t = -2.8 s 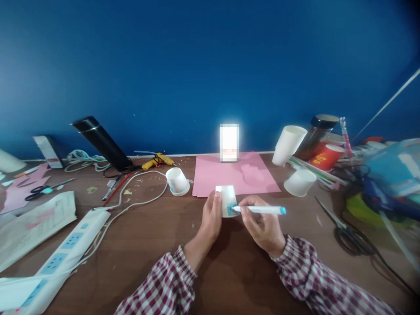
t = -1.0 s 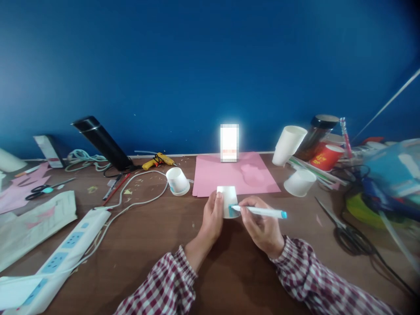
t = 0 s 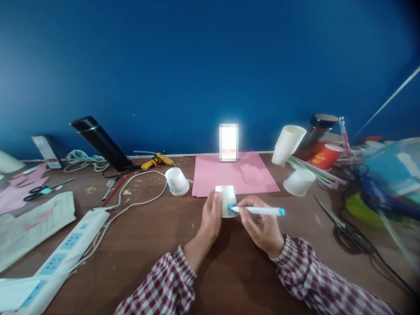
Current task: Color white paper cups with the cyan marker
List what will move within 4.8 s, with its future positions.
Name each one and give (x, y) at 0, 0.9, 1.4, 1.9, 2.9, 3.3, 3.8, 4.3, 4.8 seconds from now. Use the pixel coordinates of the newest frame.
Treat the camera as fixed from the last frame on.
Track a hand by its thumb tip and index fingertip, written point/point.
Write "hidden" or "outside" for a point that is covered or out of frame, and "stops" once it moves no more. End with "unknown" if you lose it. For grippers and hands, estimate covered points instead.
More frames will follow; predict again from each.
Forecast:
white paper cup with cyan patch: (228, 201) hidden hidden (220, 197) stops
cyan marker with white barrel: (259, 210) (258, 204) (257, 208) (264, 203) (259, 209) (258, 209) (259, 208) stops
right hand: (241, 208)/(240, 208) (242, 205)/(241, 208) (241, 205)/(240, 208) (248, 200)/(246, 202) (240, 208)/(239, 205) (241, 209)/(238, 207) (241, 207)/(239, 208) (241, 208)/(239, 208) (243, 205)/(241, 205)

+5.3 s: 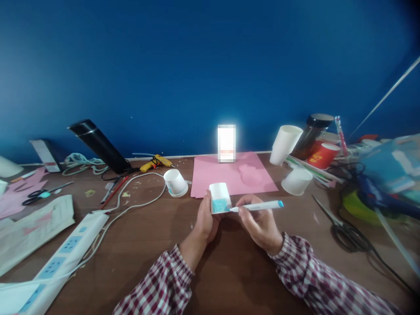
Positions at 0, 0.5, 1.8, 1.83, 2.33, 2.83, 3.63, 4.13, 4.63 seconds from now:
left hand: (209, 189)/(222, 191) (210, 189)/(223, 191) (212, 189)/(218, 194) (212, 189)/(219, 195) (212, 189)/(220, 196) (212, 189)/(221, 197) (215, 191)/(220, 198) stops

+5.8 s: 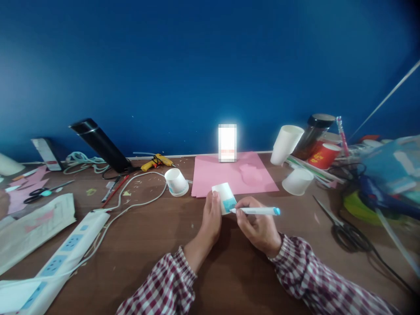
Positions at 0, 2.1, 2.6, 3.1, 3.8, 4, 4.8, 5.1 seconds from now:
cyan marker with white barrel: (255, 211) (259, 205) (258, 206) (263, 208) (261, 209) (258, 206) stops
right hand: (238, 211)/(237, 211) (241, 205)/(240, 207) (240, 206)/(239, 206) (244, 205)/(243, 205) (241, 203)/(241, 200) (241, 203)/(239, 199) (240, 206)/(239, 205) (240, 207)/(239, 207)

